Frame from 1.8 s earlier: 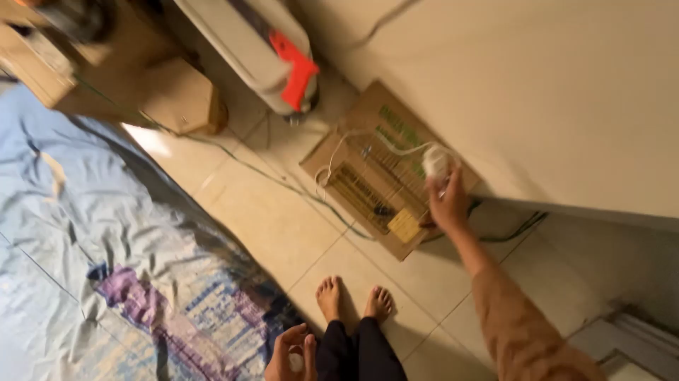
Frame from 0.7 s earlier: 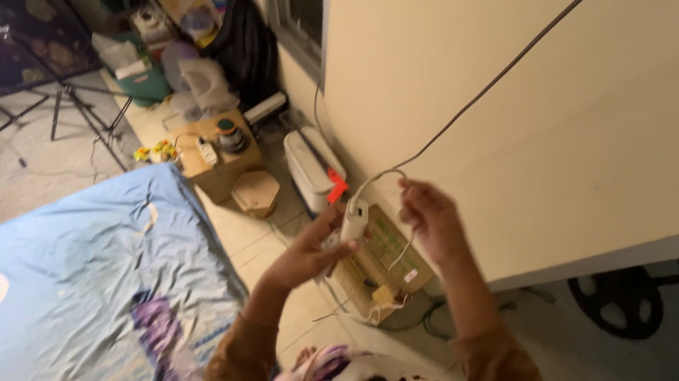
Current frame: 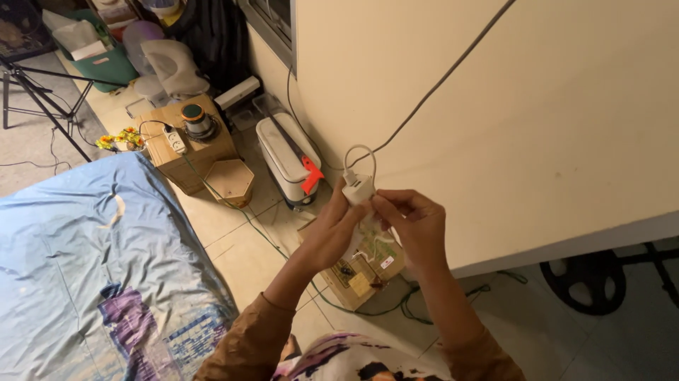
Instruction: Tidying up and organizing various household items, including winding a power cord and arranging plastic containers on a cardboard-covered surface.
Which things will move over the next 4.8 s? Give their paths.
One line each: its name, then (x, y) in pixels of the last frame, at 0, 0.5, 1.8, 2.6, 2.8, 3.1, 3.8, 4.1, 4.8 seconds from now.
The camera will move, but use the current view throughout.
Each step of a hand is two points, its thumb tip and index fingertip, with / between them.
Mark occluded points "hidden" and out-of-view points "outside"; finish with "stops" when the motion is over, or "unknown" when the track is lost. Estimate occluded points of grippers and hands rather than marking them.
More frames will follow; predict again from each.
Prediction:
white charger with cable: (359, 192) (347, 182) (353, 214) (352, 206) (343, 192) (349, 192) (379, 210) (374, 200) (380, 220)
crumpled white tissue: hidden hidden (333, 240) (332, 234) (329, 223) (342, 222) (352, 232) (352, 225) hidden
left hand: (365, 203)/(365, 181) (360, 176)/(363, 183) (360, 202)/(362, 194) (352, 192)/(363, 188) (340, 178)/(349, 173) (352, 180)/(351, 171) (378, 197)/(384, 197) (372, 190)/(375, 192) (381, 221)/(378, 209)
right hand: (378, 202)/(379, 194) (364, 204)/(371, 198) (373, 209)/(384, 203) (413, 205)/(409, 204) (414, 222)/(406, 221) (360, 258)/(353, 255) (424, 194)/(414, 192) (419, 199)/(410, 195) (394, 235)/(397, 226)

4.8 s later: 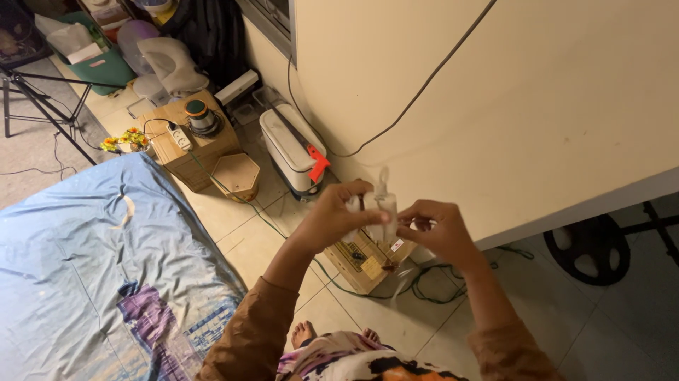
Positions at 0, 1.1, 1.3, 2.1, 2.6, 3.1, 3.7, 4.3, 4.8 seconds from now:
white charger with cable: (383, 215) (378, 219) (375, 214) (372, 207) (352, 189) (362, 192) (365, 191) (370, 193) (374, 184)
crumpled white tissue: hidden (352, 234) (350, 234) (346, 226) (331, 213) (348, 215) (353, 219) (355, 220) (359, 213)
left hand: (385, 215)/(382, 203) (384, 219)/(383, 214) (381, 213)/(382, 207) (373, 200)/(378, 191) (349, 180)/(356, 169) (362, 179)/(362, 172) (369, 187)/(362, 172) (369, 188)/(369, 175) (364, 178)/(360, 177)
right hand: (397, 230)/(399, 221) (399, 199)/(405, 192) (396, 203)/(400, 198) (396, 204)/(391, 193) (452, 199)/(438, 199) (406, 196)/(396, 194) (391, 219)/(387, 194) (391, 228)/(391, 194) (389, 224)/(376, 226)

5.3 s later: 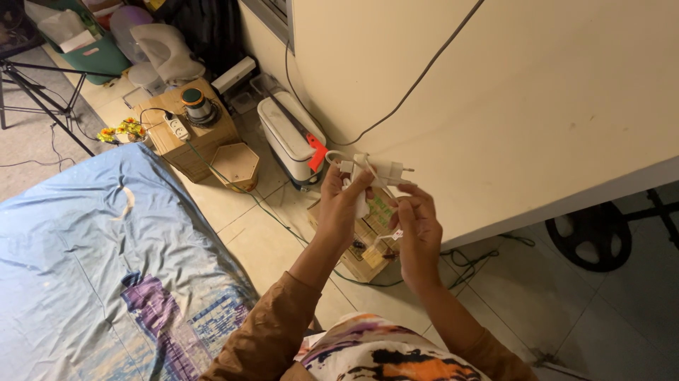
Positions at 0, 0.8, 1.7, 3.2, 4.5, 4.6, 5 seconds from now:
white charger with cable: (379, 171) (376, 169) (383, 173) (395, 176) (385, 158) (387, 163) (389, 163)
crumpled white tissue: (361, 205) (365, 205) (368, 210) (368, 209) (371, 196) (372, 198) (364, 194)
left hand: (368, 171)/(364, 167) (359, 165)/(356, 167) (359, 165)/(356, 161) (360, 162)/(377, 169) (369, 157)/(363, 153) (370, 160)/(369, 152) (357, 155)/(364, 155)
right hand: (404, 205)/(393, 203) (407, 197)/(411, 211) (386, 195)/(395, 189) (399, 193)/(416, 187) (381, 196)/(380, 178) (382, 198)/(381, 179) (390, 208)/(386, 198)

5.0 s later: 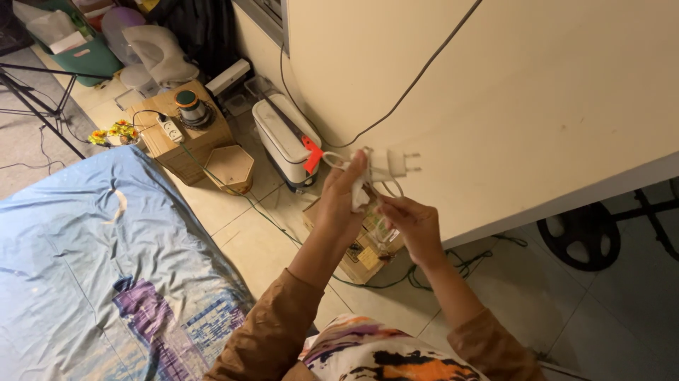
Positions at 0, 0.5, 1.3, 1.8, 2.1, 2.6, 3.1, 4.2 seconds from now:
white charger with cable: (383, 164) (385, 175) (350, 154) (358, 151) (365, 154) (344, 150) (332, 145) (358, 184)
crumpled white tissue: (359, 195) (374, 209) hidden hidden (348, 188) hidden hidden hidden
left hand: (351, 156)/(358, 155) (384, 176)/(375, 170) (359, 155)/(338, 147) (355, 150)/(338, 139) (358, 151)/(350, 144) (353, 149)/(335, 133) (347, 145)/(329, 126) (374, 188)/(374, 149)
right hand: (385, 208)/(380, 198) (391, 168)/(398, 158) (396, 193)/(402, 186) (437, 191)/(444, 182) (448, 171)/(447, 164) (436, 173)/(434, 172) (432, 172)/(440, 179) (364, 154)/(384, 143)

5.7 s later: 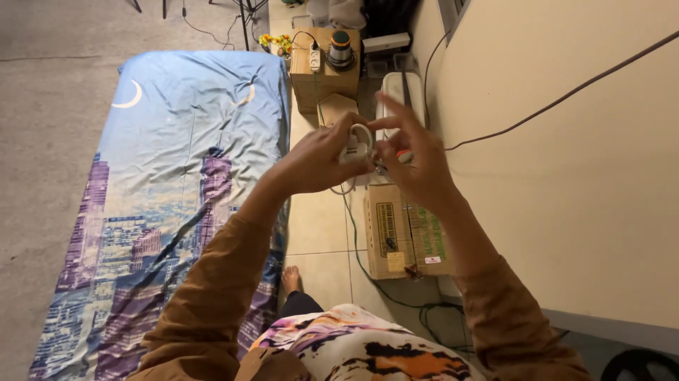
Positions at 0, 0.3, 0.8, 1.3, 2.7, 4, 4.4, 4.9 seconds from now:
white charger with cable: (359, 151) (340, 146) (307, 111) (298, 75) (359, 123) (368, 103) (382, 98) (381, 131)
crumpled white tissue: hidden (310, 169) hidden hidden (329, 144) (355, 134) (350, 124) (348, 146)
left hand: (372, 164)/(363, 128) (348, 150)/(352, 121) (321, 121)/(318, 105) (311, 87)/(309, 64) (351, 110)/(361, 105) (373, 101)/(368, 93) (351, 78)/(360, 82) (373, 110)/(376, 118)
right hand: (382, 144)/(382, 94) (368, 151)/(355, 141) (365, 130)/(371, 124) (364, 121)/(386, 61) (386, 111)/(391, 111) (386, 114)/(391, 99) (371, 152)/(371, 138) (409, 116)/(414, 106)

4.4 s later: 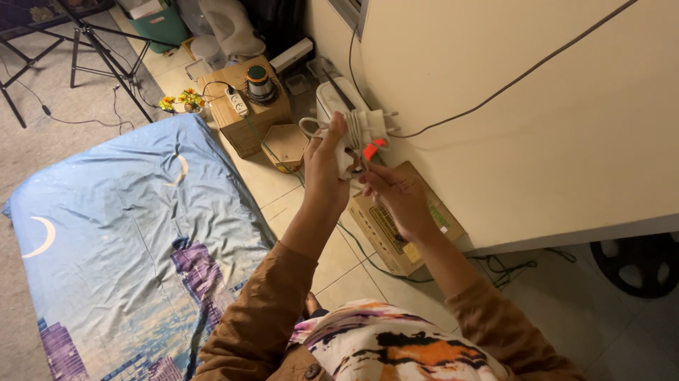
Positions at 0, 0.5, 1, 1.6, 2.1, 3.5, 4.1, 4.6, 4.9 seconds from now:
white charger with cable: (363, 126) (377, 159) (366, 147) (362, 144) (363, 145) (365, 150) (358, 147) (351, 130) (357, 135)
crumpled white tissue: (344, 162) (353, 184) (352, 177) (352, 173) (354, 175) (348, 177) (348, 172) (345, 164) (352, 167)
left hand: (331, 119)/(337, 119) (367, 143)/(367, 147) (352, 133)/(354, 134) (345, 129)/(346, 132) (348, 130)/(347, 135) (345, 128)/(349, 136) (338, 127)/(339, 138) (324, 118)/(326, 125) (331, 122)/(331, 129)
right hand: (370, 179)/(363, 165) (398, 135)/(399, 124) (384, 154)/(389, 129) (381, 149)/(374, 128) (383, 154)/(374, 125) (384, 150)/(379, 135) (382, 156)/(363, 134) (374, 157)/(368, 127) (381, 142)/(380, 129)

